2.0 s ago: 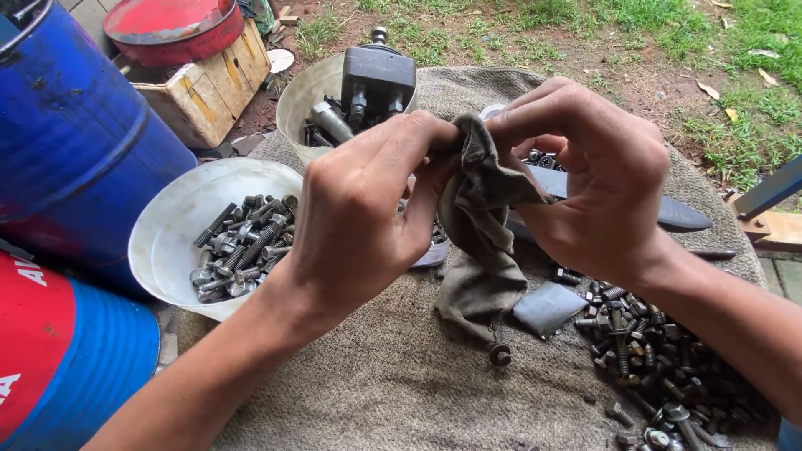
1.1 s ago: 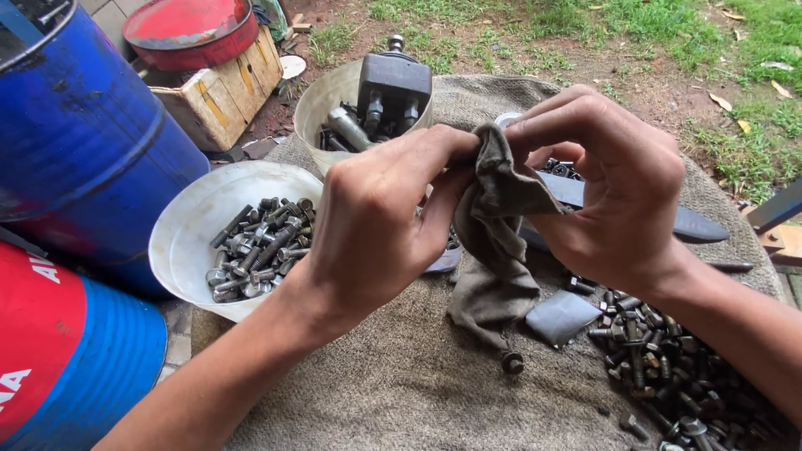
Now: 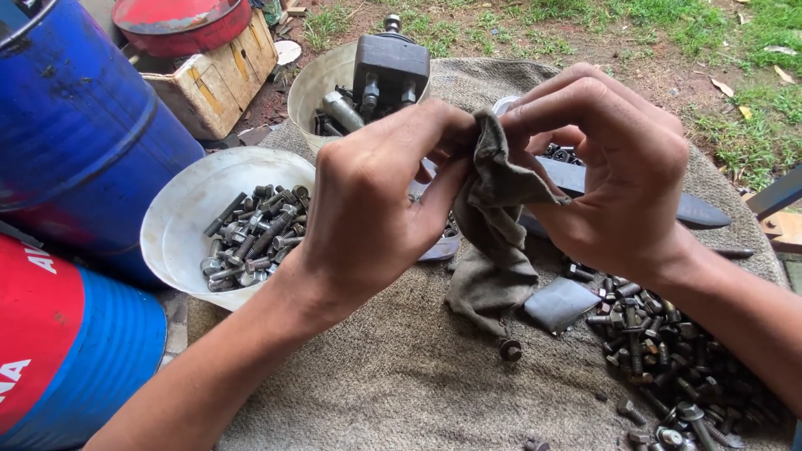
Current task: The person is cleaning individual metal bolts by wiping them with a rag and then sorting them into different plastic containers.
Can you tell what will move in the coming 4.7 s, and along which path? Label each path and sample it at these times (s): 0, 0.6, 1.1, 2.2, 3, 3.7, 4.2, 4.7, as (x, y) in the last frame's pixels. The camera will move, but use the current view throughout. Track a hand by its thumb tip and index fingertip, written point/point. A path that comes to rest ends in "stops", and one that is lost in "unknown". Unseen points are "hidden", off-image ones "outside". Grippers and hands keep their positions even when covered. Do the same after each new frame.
left hand: (471, 149)/(469, 136) (465, 153)/(463, 143) (468, 154)/(470, 140) (458, 153)/(468, 137) (460, 150)/(461, 145) (456, 157)/(456, 158) (468, 155)/(460, 148) (470, 156)/(466, 144)
right hand: (484, 163)/(503, 134) (493, 149)/(508, 135) (494, 148)/(506, 133) (483, 154)/(497, 137) (487, 157)/(498, 138) (492, 146)/(487, 136) (487, 150)/(493, 138) (483, 152)/(499, 133)

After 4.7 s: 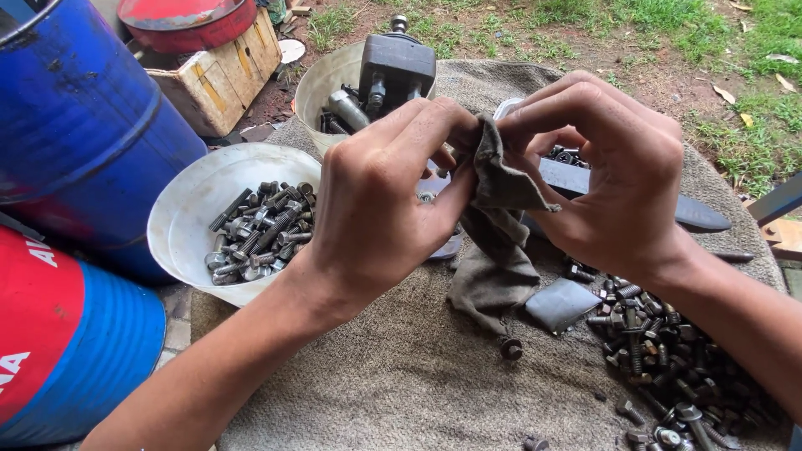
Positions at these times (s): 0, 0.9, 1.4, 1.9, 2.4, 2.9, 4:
left hand: (474, 155)/(471, 143) (474, 148)/(473, 130) (476, 150)/(477, 137) (477, 145)/(483, 144) (487, 151)/(489, 151) (485, 146)/(482, 128) (483, 146)/(481, 129)
right hand: (487, 151)/(503, 133) (491, 151)/(504, 129) (510, 141)/(515, 124) (523, 133)/(520, 128) (508, 148)/(527, 125) (492, 164)/(524, 124) (497, 142)/(524, 124)

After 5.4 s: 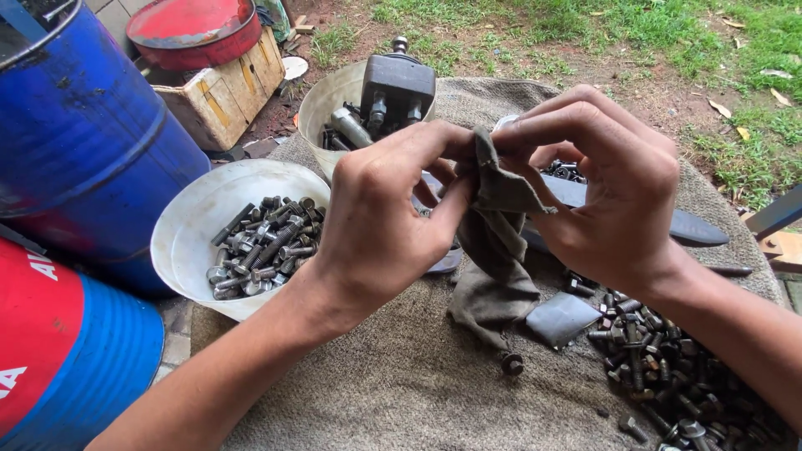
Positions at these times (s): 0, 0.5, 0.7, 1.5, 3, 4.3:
left hand: (473, 173)/(479, 149) (481, 169)/(473, 160) (480, 166)/(470, 159) (453, 164)/(478, 139) (493, 170)/(501, 166) (499, 175)/(495, 173)
right hand: (493, 165)/(503, 137) (490, 167)/(502, 148) (485, 170)/(499, 149) (493, 156)/(510, 139) (522, 169)/(522, 173) (505, 180)/(521, 166)

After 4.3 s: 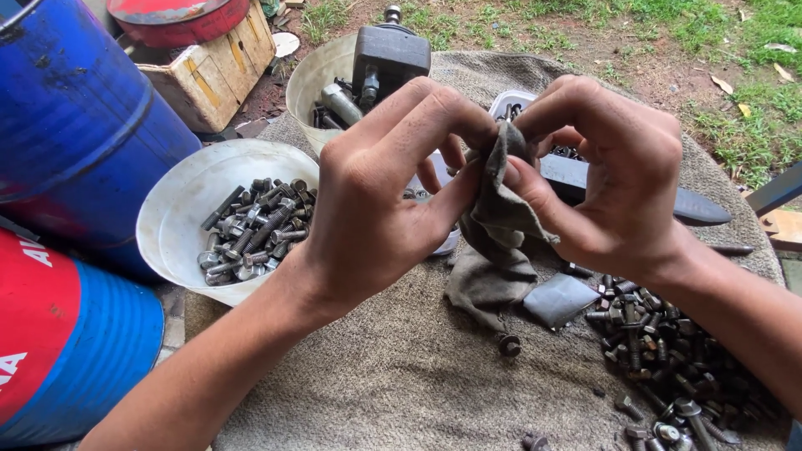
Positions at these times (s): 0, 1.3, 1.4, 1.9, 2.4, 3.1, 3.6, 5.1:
dirty grey-green rag: (499, 228) (497, 228) (497, 229) (496, 228) (496, 226) (498, 219) (519, 206) (506, 213)
left hand: (497, 152)/(492, 149) (494, 150)/(493, 151) (494, 151)/(488, 154) (497, 155)/(495, 140) (483, 142)/(495, 142) (388, 141)/(393, 128) (553, 344)/(556, 343) (496, 149)/(500, 130)
right hand: (502, 157)/(520, 143) (500, 153)/(517, 145) (500, 153)/(518, 145) (501, 154)/(518, 148) (517, 147)/(523, 146) (527, 127)/(532, 138) (526, 119)/(545, 135) (512, 124)/(528, 108)

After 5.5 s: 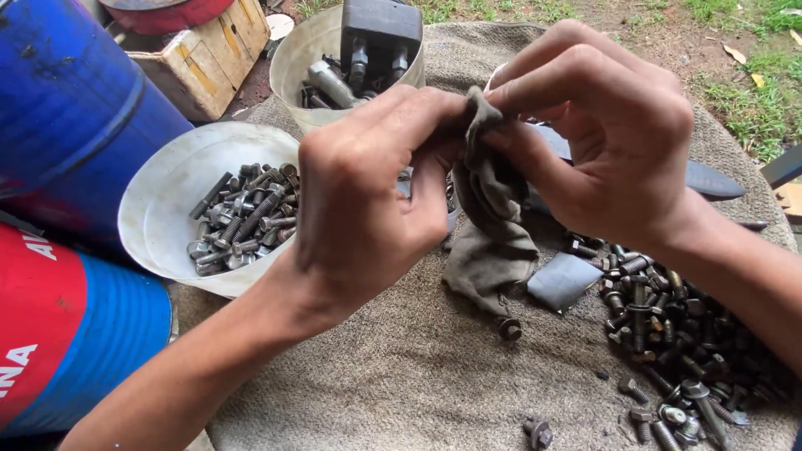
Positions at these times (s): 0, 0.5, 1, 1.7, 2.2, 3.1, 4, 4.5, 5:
dirty grey-green rag: (490, 204) (494, 203) (494, 183) (490, 206) (488, 200) (492, 203) (493, 197) stops
left hand: (424, 148)/(466, 110) (482, 131)/(504, 132) (479, 109)/(474, 98) (467, 138)/(488, 148) (470, 135)/(456, 137) (482, 139)/(516, 140) (482, 128)/(497, 154) (471, 121)/(475, 111) (465, 103)/(442, 174)
right hand: (484, 120)/(490, 107) (533, 118)/(522, 93) (503, 98)/(515, 56) (490, 120)/(492, 104) (502, 110)/(521, 92) (511, 122)/(509, 87) (516, 101)/(505, 78) (496, 85)/(504, 82) (510, 101)/(514, 69)

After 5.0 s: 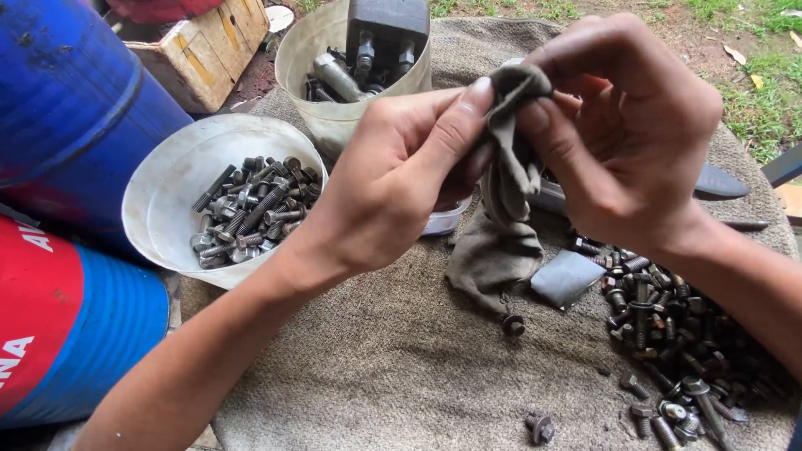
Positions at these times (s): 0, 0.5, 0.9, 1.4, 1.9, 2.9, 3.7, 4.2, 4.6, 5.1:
dirty grey-green rag: (506, 194) (505, 198) (508, 195) (513, 199) (527, 158) (507, 199) (518, 178) (519, 174) (537, 176) (512, 195)
flanged hex-head metal bolt: hidden hidden hidden hidden (496, 83) (499, 104) (483, 66) (508, 78) (492, 72) (488, 86)
left hand: (488, 102)/(460, 173) (484, 101)/(474, 169) (501, 128)/(485, 159) (494, 121)/(492, 113) (492, 93)/(500, 92) (497, 115)/(499, 142) (466, 88)/(461, 106) (494, 97)/(498, 110) (492, 102)/(489, 84) (487, 113)/(484, 85)
right hand: (528, 101)/(533, 68) (525, 109)/(533, 70) (533, 100)/(541, 68) (517, 108)/(533, 73) (583, 34)/outside (523, 97)/(540, 84) (565, 65)/(561, 49) (561, 60)/(571, 43) (571, 57)/(562, 43) (508, 101)/(533, 82)

